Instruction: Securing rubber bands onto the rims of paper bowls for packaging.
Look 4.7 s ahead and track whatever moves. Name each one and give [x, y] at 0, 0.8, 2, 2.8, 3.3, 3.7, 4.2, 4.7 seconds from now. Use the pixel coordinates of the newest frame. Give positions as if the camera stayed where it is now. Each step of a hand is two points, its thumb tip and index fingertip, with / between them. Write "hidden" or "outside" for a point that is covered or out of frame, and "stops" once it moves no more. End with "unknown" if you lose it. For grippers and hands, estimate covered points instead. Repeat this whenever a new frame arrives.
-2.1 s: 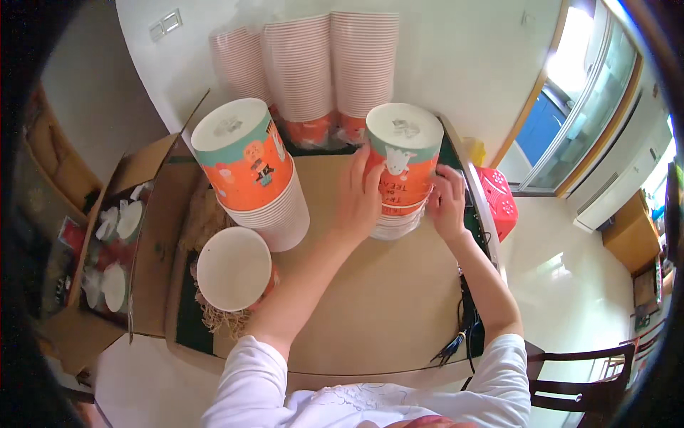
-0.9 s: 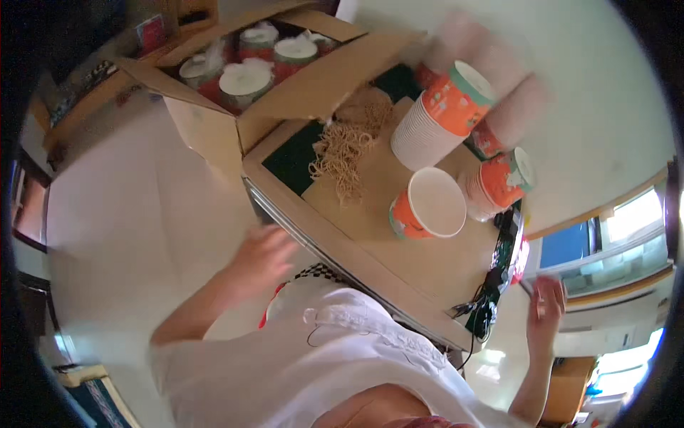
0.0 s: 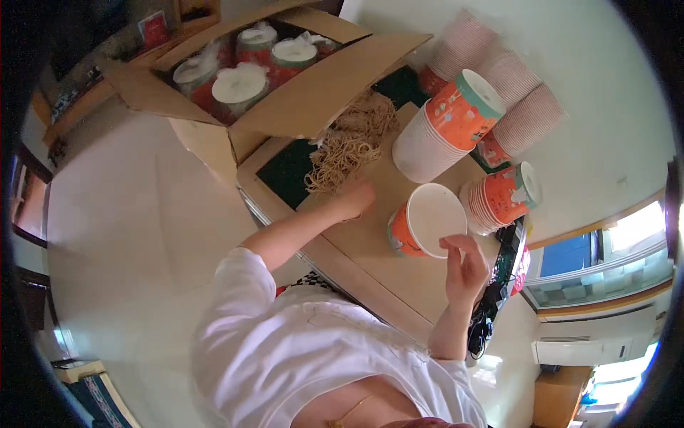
orange paper bucket: [426, 223] [426, 223] [426, 223] [426, 223] [426, 223] [433, 214] [424, 239] [402, 268]
piece of tan twine: hidden [390, 84] [422, 247] [410, 264] [442, 269] [380, 261] [384, 262] [435, 248]
left hand: [363, 199]/[362, 197] [483, 54]/[482, 41] [409, 240]/[403, 243] [406, 268]/[399, 267] [431, 269]/[437, 263] [417, 228]/[421, 226] [414, 241]/[424, 234] [419, 251]/[424, 246]
right hand: [449, 249]/[444, 244] [439, 265]/[435, 261] [430, 262]/[431, 265] [414, 271]/[414, 268] [445, 274]/[446, 272] [456, 273]/[458, 271] [447, 258]/[447, 255] [439, 255]/[441, 253]

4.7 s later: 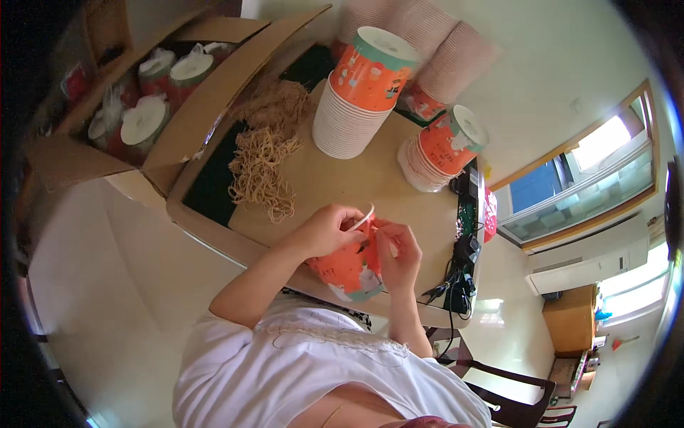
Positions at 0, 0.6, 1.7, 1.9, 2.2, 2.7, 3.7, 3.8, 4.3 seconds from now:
orange paper bucket: [348, 257] [339, 215] [336, 217] [336, 214] [348, 216] [344, 215] [364, 203] stops
left hand: [360, 236]/[365, 228] [369, 233]/[366, 225] [370, 231]/[371, 229] [365, 216]/[365, 214] [374, 213]/[379, 219] [372, 207]/[369, 209] [368, 213]/[367, 219] [369, 213]/[368, 218] [364, 222]/[364, 222]
right hand: [382, 234]/[383, 231] [378, 234]/[381, 230] [383, 235]/[385, 231] [382, 244]/[386, 237] [370, 274]/[365, 266] [377, 221]/[377, 213] [375, 225]/[377, 217] [375, 225]/[378, 217] [377, 231]/[380, 222]

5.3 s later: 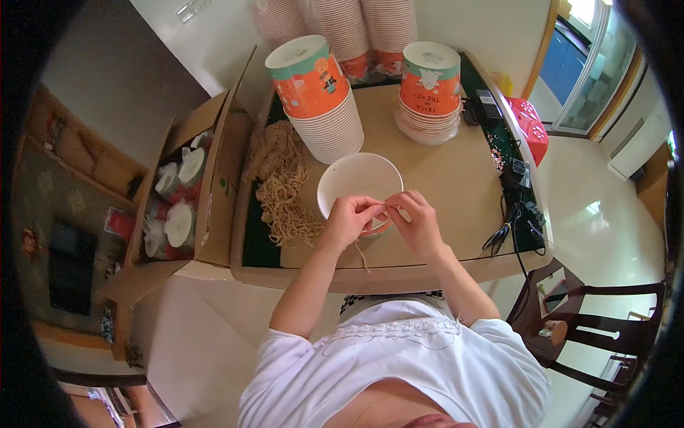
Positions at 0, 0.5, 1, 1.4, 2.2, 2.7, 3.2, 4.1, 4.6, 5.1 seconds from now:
orange paper bucket: [360, 193] [360, 193] [360, 193] [360, 193] [360, 193] [360, 193] [360, 193] [357, 223] [359, 223] [369, 206]
piece of tan twine: [378, 212] [377, 214] [379, 210] [384, 209] [383, 209] [383, 207] [385, 205] [385, 201] [372, 214] [334, 188]
left hand: [379, 207]/[384, 207] [376, 201]/[376, 203] [377, 202]/[378, 204] [380, 203]/[379, 205] [380, 204]/[379, 205] [381, 204]/[380, 206] [381, 203]/[380, 207] [380, 201]/[377, 201] [354, 209]/[350, 210] [305, 167]/[309, 167]
right hand: [389, 210]/[390, 206] [387, 214]/[390, 206] [387, 208]/[387, 203] [388, 211]/[391, 209] [390, 211]/[392, 206] [390, 209]/[389, 205] [392, 207]/[392, 204] [391, 205]/[390, 203] [393, 222]/[393, 219] [390, 237]/[389, 231]

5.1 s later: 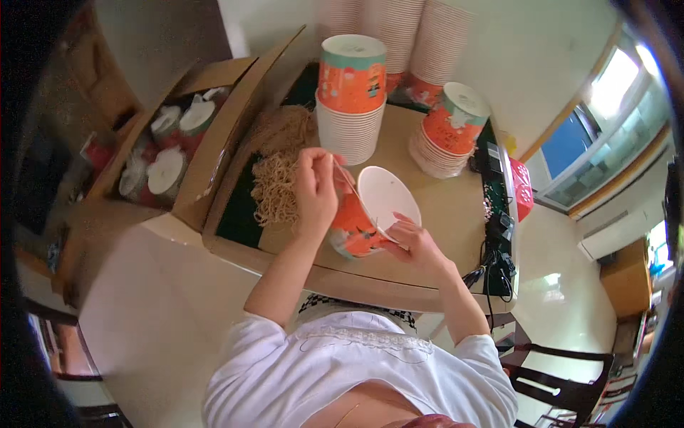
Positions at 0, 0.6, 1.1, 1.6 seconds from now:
orange paper bucket: [374, 214] [391, 227] [380, 209] [373, 234]
piece of tan twine: [351, 186] [390, 213] [379, 209] [404, 224]
left hand: [330, 157]/[333, 158] [417, 199]/[415, 192] [379, 232]/[373, 221] [357, 236]/[335, 240]
right hand: [383, 248]/[383, 242] [372, 237]/[367, 226] [389, 210]/[386, 213] [481, 192]/[474, 196]

